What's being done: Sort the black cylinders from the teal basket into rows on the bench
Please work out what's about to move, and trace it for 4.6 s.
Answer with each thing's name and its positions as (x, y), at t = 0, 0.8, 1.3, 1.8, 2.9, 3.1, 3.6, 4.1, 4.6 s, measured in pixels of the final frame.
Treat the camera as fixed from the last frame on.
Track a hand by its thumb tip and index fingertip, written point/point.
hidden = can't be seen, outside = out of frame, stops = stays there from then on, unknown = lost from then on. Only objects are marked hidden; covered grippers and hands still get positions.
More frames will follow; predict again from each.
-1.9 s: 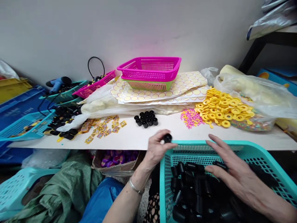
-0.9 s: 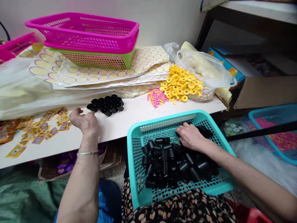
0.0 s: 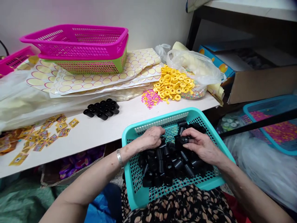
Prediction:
black cylinder: (185, 140) (186, 145) (178, 151) (176, 152) (181, 147) (182, 145) (178, 147) (165, 148) (89, 123)
left hand: (158, 139)/(162, 140) (163, 160)/(163, 160) (162, 149)/(167, 144) (164, 149)/(168, 144) (174, 154)/(169, 132) (174, 155)/(169, 135) (173, 158)/(171, 140) (173, 158)/(170, 137) (97, 121)/(92, 120)
right hand: (186, 144)/(183, 138) (187, 150)/(184, 142) (179, 156)/(173, 148) (177, 156)/(169, 150) (180, 151)/(176, 141) (180, 150)/(178, 140) (178, 152)/(173, 144) (171, 165)/(173, 130) (179, 136)/(177, 136)

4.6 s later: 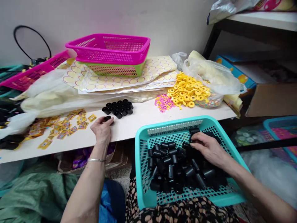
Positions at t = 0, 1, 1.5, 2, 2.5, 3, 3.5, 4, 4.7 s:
black cylinder: (107, 118) (116, 114) stops
black cylinder: hidden (220, 145) (244, 159) (226, 166) (201, 154) (120, 124) (127, 117) stops
black cylinder: hidden hidden hidden hidden hidden hidden hidden (232, 139) (245, 155)
left hand: (114, 117)/(110, 116) (189, 174)/(195, 173) (210, 177)/(210, 171) (221, 182)/(221, 158) (214, 177)/(211, 153) (128, 123)/(120, 119) (147, 125)/(146, 123) (191, 139)/(194, 141) (206, 137)/(209, 136)
right hand: (192, 142)/(190, 142) (222, 152)/(217, 140) (251, 163)/(248, 153) (230, 174)/(232, 161) (201, 183)/(205, 155) (202, 134)/(200, 135) (200, 141)/(194, 136) (231, 143)/(231, 132) (246, 159)/(248, 151)

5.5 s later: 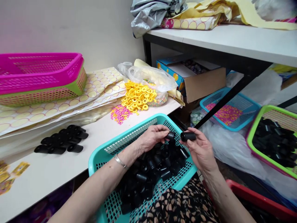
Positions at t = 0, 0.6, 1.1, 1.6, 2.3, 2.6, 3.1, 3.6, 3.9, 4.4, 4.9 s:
black cylinder: (188, 136) (194, 138) (195, 141) (190, 148) (168, 157) (168, 152) (162, 146) (150, 144) (150, 147) (152, 159) (151, 152)
black cylinder: hidden hidden hidden hidden (156, 164) (154, 158) (145, 153) (133, 152) (133, 152) (141, 162) hidden
left hand: (170, 133)/(171, 133) (161, 147)/(163, 147) (157, 151)/(161, 151) (170, 162)/(172, 160) (166, 172)/(161, 165) (161, 167)/(158, 162) (149, 161)/(147, 148) (135, 157)/(134, 148) (135, 157)/(135, 148) (146, 164)/(147, 158) (138, 164)/(138, 158)
right hand: (188, 140)/(190, 130) (191, 141)/(195, 131) (193, 146)/(197, 136) (187, 153)/(190, 141) (171, 163)/(168, 149) (170, 158)/(167, 144) (159, 152)/(159, 139) (150, 149)/(149, 138) (151, 150)/(149, 141) (151, 168)/(148, 164) (154, 155)/(148, 143)

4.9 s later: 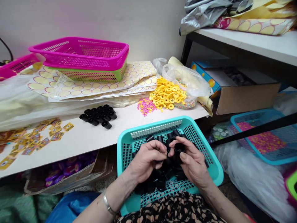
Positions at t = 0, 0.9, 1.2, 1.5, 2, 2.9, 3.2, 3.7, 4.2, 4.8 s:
black cylinder: (179, 151) (82, 128) (88, 123) stops
black cylinder: hidden hidden hidden hidden (147, 157) (156, 156) (159, 156) (162, 160) (169, 156) (168, 161)
left hand: (164, 157)/(165, 151) (90, 127)/(87, 126) (89, 127)/(82, 127) (125, 144)/(126, 148) (139, 138)/(142, 153) (140, 160)/(143, 160) (138, 165)/(146, 164) (147, 168)/(148, 169) (154, 181)/(155, 179) (154, 160)/(157, 155)
right hand: (180, 154)/(177, 141) (173, 145)/(173, 142) (155, 159)/(155, 158) (154, 159)/(151, 156) (150, 161)/(145, 155) (157, 159)/(151, 155) (160, 160)/(155, 154) (163, 165)/(158, 158) (169, 161)/(165, 152) (169, 165)/(161, 158)

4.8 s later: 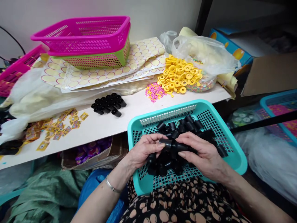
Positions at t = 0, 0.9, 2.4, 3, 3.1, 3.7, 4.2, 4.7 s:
black cylinder: (181, 147) (144, 132) (107, 117) (111, 114) stops
black cylinder: hidden hidden (185, 149) (185, 149) (188, 149) (190, 152) (189, 153) (176, 153)
left hand: (166, 146)/(169, 141) (141, 124)/(147, 127) (116, 118)/(108, 116) (172, 154)/(168, 154) (176, 154)/(172, 151) (181, 159)/(179, 155) (181, 160)/(179, 158) (182, 163)/(187, 155)
right hand: (182, 152)/(174, 144) (145, 153)/(138, 140) (184, 154)/(183, 146) (182, 156)/(180, 146) (186, 157)/(183, 146) (190, 158)/(182, 146) (190, 158)/(182, 150) (175, 170)/(178, 134)

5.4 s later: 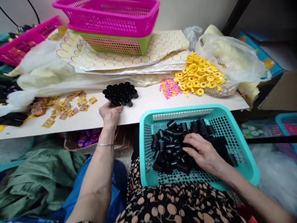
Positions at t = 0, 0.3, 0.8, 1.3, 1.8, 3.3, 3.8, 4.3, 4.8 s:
black cylinder: hidden hidden hidden (198, 145) (211, 146) (208, 154) (206, 157) (202, 151) (184, 147)
left hand: (121, 106)/(116, 105) (142, 121)/(140, 118) (164, 162)/(166, 166) (173, 154)/(174, 155) (178, 166)/(181, 159) (187, 155)/(188, 150) (196, 162)/(195, 154) (203, 159)/(201, 147) (190, 153)/(188, 137)
right hand: (186, 147)/(183, 146) (182, 164)/(179, 160) (189, 170)/(187, 168) (198, 149)/(194, 140) (212, 152)/(211, 138) (206, 160)/(200, 150) (207, 162)/(195, 152) (200, 156)/(198, 148) (184, 159)/(186, 144)

